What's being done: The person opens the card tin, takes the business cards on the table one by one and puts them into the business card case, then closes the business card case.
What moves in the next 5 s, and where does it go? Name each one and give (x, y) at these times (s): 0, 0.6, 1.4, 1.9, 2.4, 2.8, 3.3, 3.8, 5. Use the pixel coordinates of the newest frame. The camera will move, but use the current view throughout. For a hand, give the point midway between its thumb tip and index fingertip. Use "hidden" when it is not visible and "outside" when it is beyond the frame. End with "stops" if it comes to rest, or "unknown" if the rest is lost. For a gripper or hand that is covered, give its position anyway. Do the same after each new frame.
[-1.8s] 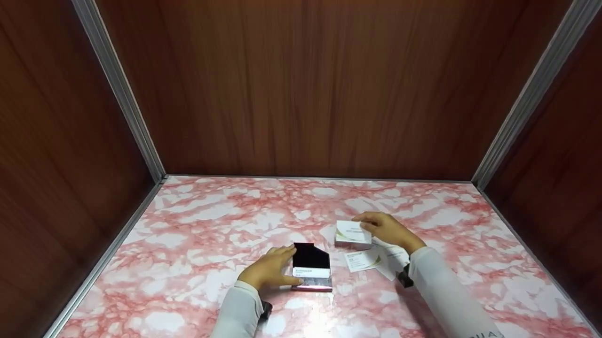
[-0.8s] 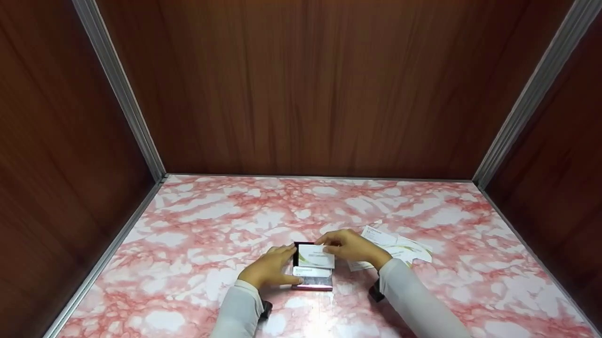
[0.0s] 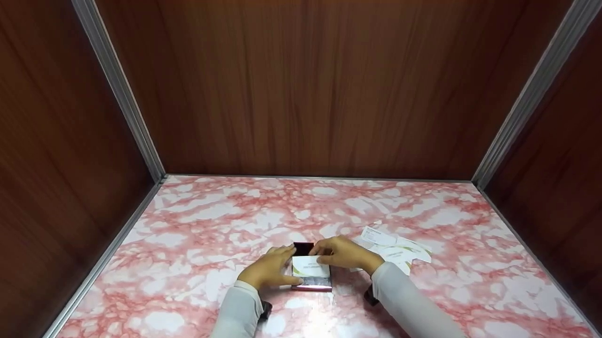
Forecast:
white business card: (362, 261) (362, 261) (362, 261) (362, 261) (362, 261) (362, 261) (362, 261) (362, 258) (347, 247)
right hand: (318, 256) (320, 267) (323, 268) (338, 258) (368, 247) (374, 253) (374, 258) (374, 255) (357, 238)

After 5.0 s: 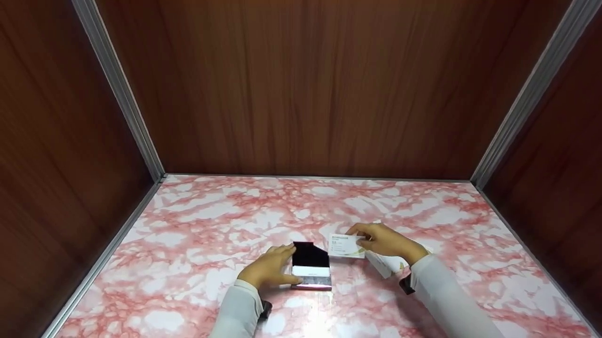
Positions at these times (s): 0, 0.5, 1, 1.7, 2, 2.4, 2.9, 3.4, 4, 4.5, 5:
white business card: (347, 246) (329, 249) (317, 258) (312, 263) (311, 265) (310, 265) (311, 267) stops
right hand: (356, 237) (340, 241) (327, 248) (322, 254) (321, 256) (320, 255) (320, 260) (321, 266) (341, 257) (375, 246) (393, 248)

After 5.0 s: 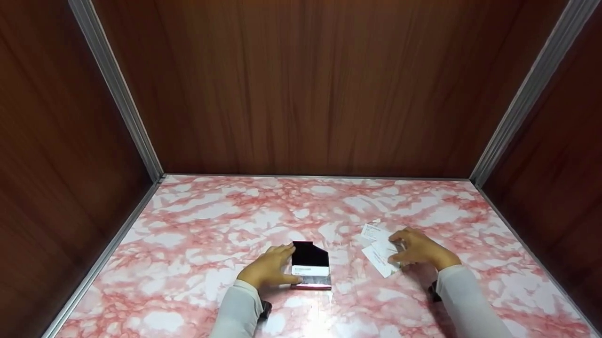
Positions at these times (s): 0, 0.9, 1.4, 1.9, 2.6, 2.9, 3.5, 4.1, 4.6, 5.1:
white business card: (390, 252) (393, 253) (396, 251) (396, 251) (371, 242) (345, 244) (315, 256) (312, 261) (310, 264) (310, 270)
right hand: (392, 247) (397, 249) (396, 243) (398, 237) (373, 230) (348, 232) (319, 244) (314, 249) (313, 251) (315, 263)

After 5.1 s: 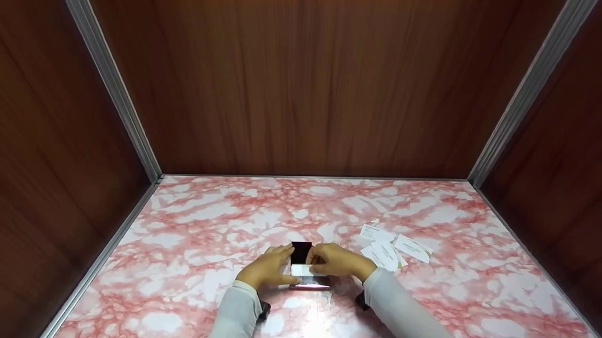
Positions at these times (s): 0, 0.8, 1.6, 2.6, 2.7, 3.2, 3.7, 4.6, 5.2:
white business card: (387, 253) (387, 253) (387, 253) (387, 253) (387, 253) (384, 252) (385, 252) (385, 249) (372, 242)
right hand: (314, 264) (316, 267) (330, 252) (387, 246) (390, 248) (392, 249) (392, 249) (393, 237) (380, 230)

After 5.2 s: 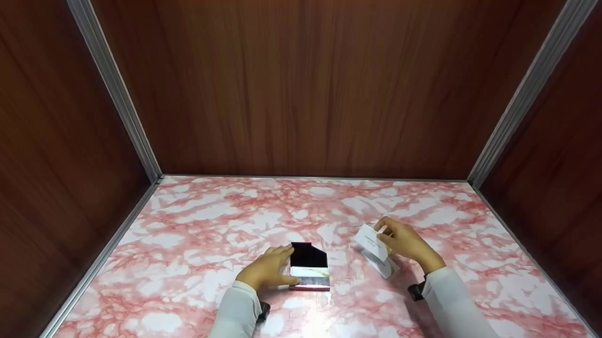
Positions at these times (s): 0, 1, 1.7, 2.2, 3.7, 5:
white business card: (372, 242) (318, 255) (312, 262) (310, 263) (308, 273) (309, 272)
right hand: (380, 231) (326, 244) (320, 250) (317, 249) (319, 267) (387, 245)

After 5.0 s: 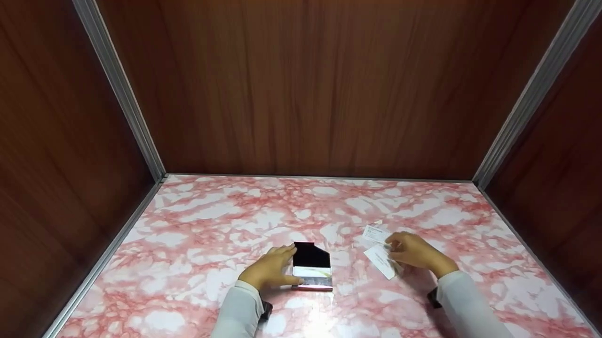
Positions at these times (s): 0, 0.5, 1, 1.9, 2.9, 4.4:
white business card: (415, 249) (415, 249) (415, 249) (415, 246) (403, 236) (316, 262)
right hand: (391, 246) (409, 245) (422, 247) (422, 245) (414, 226) (325, 252)

